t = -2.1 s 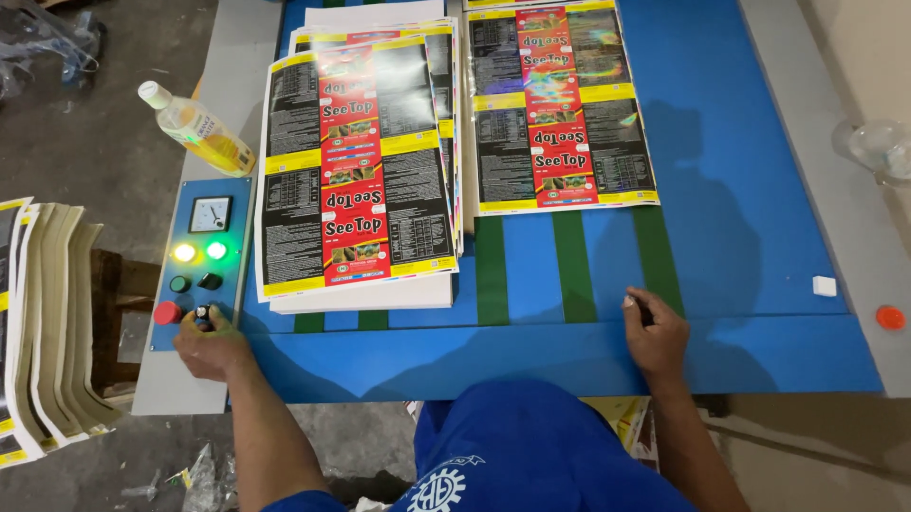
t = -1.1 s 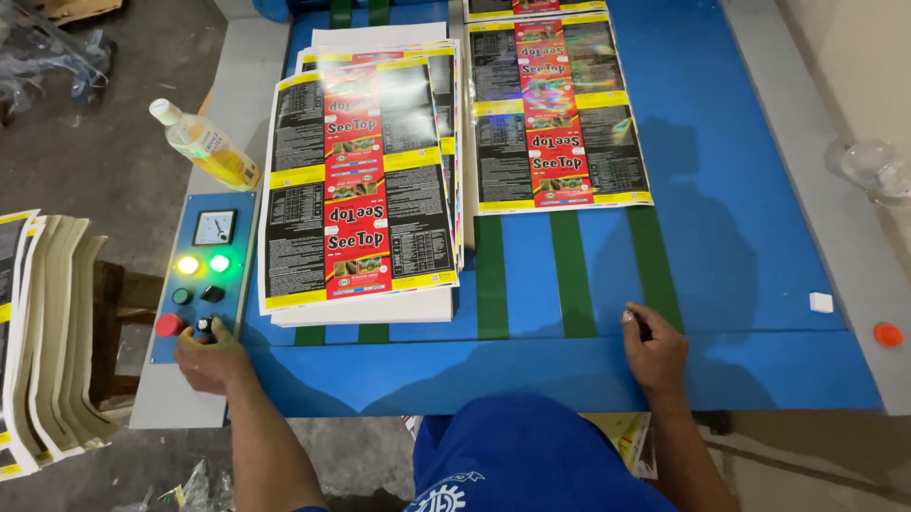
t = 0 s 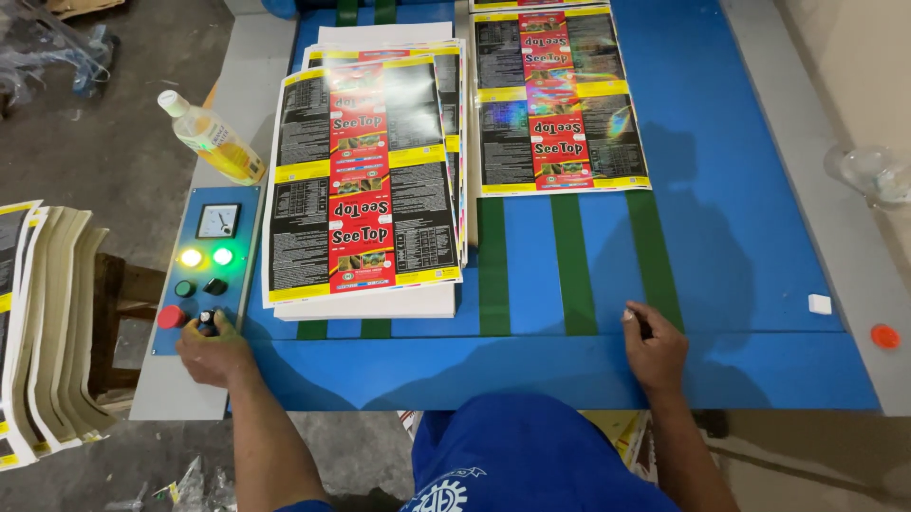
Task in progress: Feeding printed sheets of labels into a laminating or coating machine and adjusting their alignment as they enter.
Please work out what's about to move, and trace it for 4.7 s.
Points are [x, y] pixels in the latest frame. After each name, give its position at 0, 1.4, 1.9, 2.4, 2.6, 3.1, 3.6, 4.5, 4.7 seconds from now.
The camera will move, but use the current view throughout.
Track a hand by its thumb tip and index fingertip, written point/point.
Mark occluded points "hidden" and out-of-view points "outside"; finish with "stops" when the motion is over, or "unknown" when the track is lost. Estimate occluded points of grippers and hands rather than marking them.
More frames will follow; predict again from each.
printed SeeTop label sheet: [359, 166] [359, 166] [359, 166] [358, 168] [364, 183] [411, 210] [451, 216] [569, 229] [574, 236]
left hand: [221, 317]/[199, 325] [220, 316]/[201, 327] [236, 316]/[247, 327] [441, 296]/[401, 257] [421, 305]/[404, 274] [477, 319]/[484, 296] [510, 344]/[506, 314] [329, 299]/[313, 286] [283, 309]/[262, 300]
right hand: [626, 312]/[630, 302] [627, 316]/[631, 306] [626, 316]/[627, 308] [582, 330]/[581, 325] [576, 336]/[575, 329] [515, 327]/[505, 309] [570, 318]/[565, 302] [677, 351]/[677, 336] [684, 360]/[684, 345]

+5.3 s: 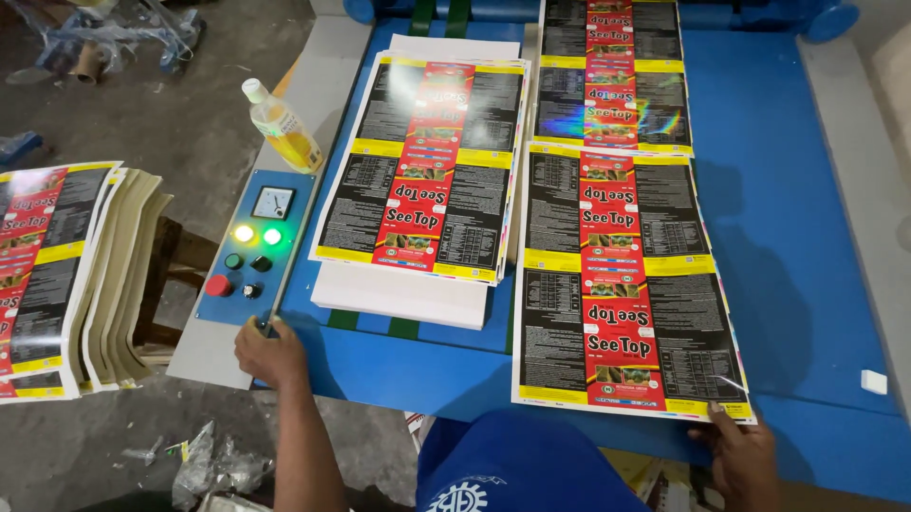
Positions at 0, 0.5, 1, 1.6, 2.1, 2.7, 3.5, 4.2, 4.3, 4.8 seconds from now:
printed SeeTop label sheet: [613, 265] [613, 262] [614, 261] [612, 256] [610, 238] [608, 228] [610, 204] stops
right hand: [713, 405]/[713, 393] [710, 402]/[712, 391] [711, 403]/[713, 389] [706, 398]/[705, 389] [699, 370]/[698, 365] [695, 349]/[694, 340] [723, 374]/[750, 364] [708, 375]/[727, 361] stops

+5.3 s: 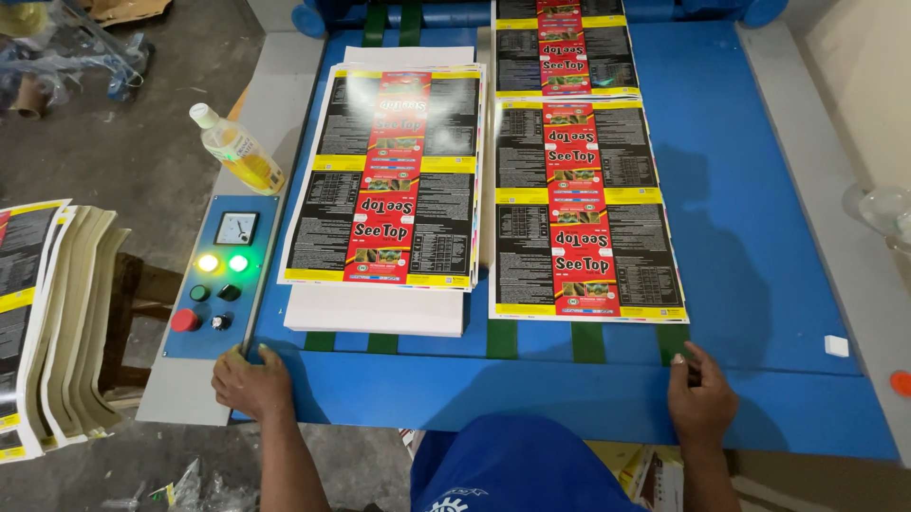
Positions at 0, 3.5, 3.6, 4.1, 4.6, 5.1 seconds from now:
left hand: [264, 350]/[237, 349] [265, 348]/[255, 334] [269, 368]/[259, 355] [311, 395]/[293, 374] [200, 468]/[167, 481] [174, 442]/[155, 460]
right hand: [678, 357]/[689, 344] [613, 360]/[628, 350] [623, 355]/[638, 344] [589, 380]/[604, 351] [601, 358]/[626, 324] [581, 355]/[605, 323]

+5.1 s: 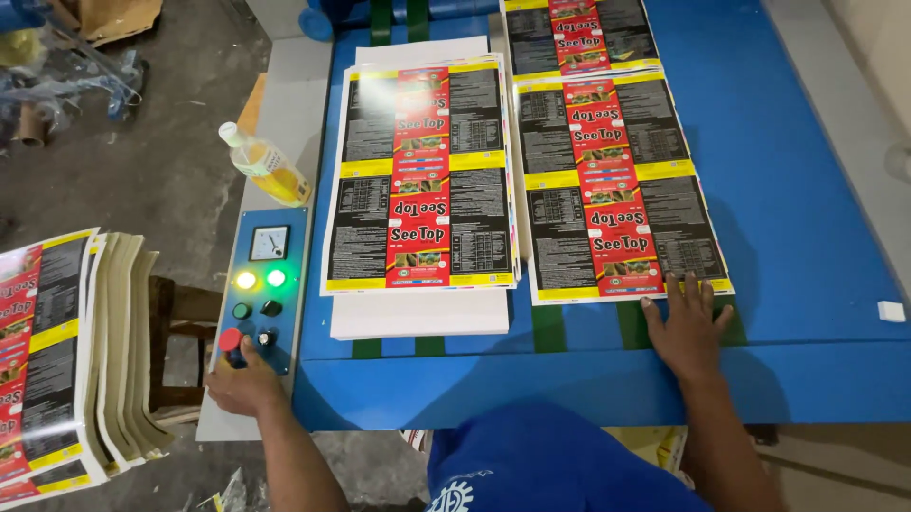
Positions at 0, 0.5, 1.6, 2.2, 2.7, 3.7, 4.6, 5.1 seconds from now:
small black control knob: [266, 338] [290, 214] [282, 270] [281, 268] [280, 268] [278, 268] [273, 267] [287, 260]
left hand: [247, 334]/[229, 348] [298, 209]/[285, 216] [285, 263]/[270, 266] [283, 263]/[268, 264] [283, 261]/[268, 264] [287, 263]/[266, 266] [283, 260]/[260, 267] [449, 248]/[439, 218]
right hand: [646, 303]/[674, 275] [681, 315]/[718, 303] [670, 313]/[704, 291] [666, 313]/[700, 293] [664, 299]/[693, 278] [658, 266]/[689, 244] [653, 300]/[686, 278] [623, 313]/[656, 285]

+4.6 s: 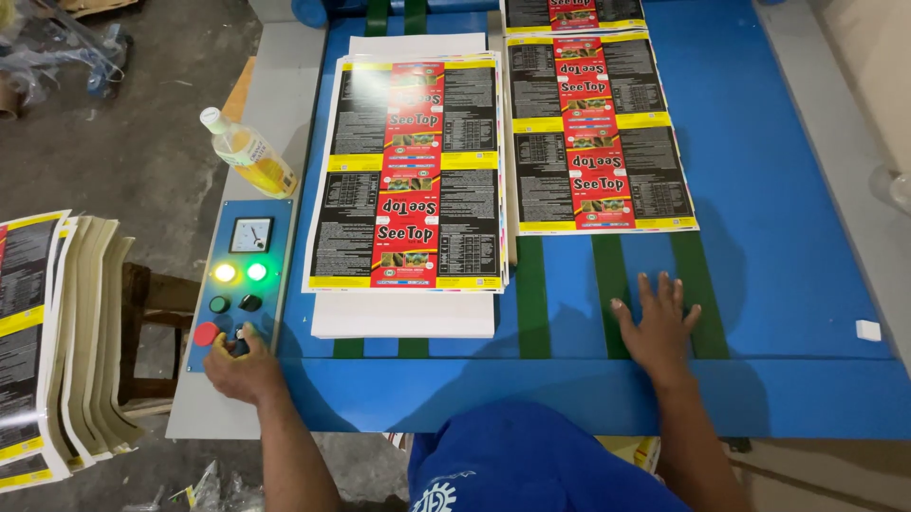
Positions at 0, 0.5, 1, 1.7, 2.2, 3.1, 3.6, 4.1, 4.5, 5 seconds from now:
printed SeeTop label sheet: [589, 124] [589, 124] [589, 124] [589, 124] [589, 124] [581, 115] [585, 116] [585, 111] [583, 101] [578, 80]
printed SeeTop label sheet: [411, 164] [411, 164] [420, 173] [460, 202] [448, 211] stops
left hand: [252, 328]/[230, 338] [408, 289]/[393, 262] [451, 305]/[434, 271] [510, 326]/[511, 308] [242, 346]/[215, 352] [252, 337]/[237, 343] [252, 340]/[236, 344] [252, 342]/[236, 346] stops
right hand: [617, 304]/[645, 276] [590, 322]/[617, 289] [572, 334]/[590, 299] [558, 320]/[550, 297] [614, 261]/[628, 246] [610, 226]/[639, 194] [605, 221]/[626, 198] [603, 218]/[624, 193] [599, 213]/[626, 185] [600, 248]/[618, 235]

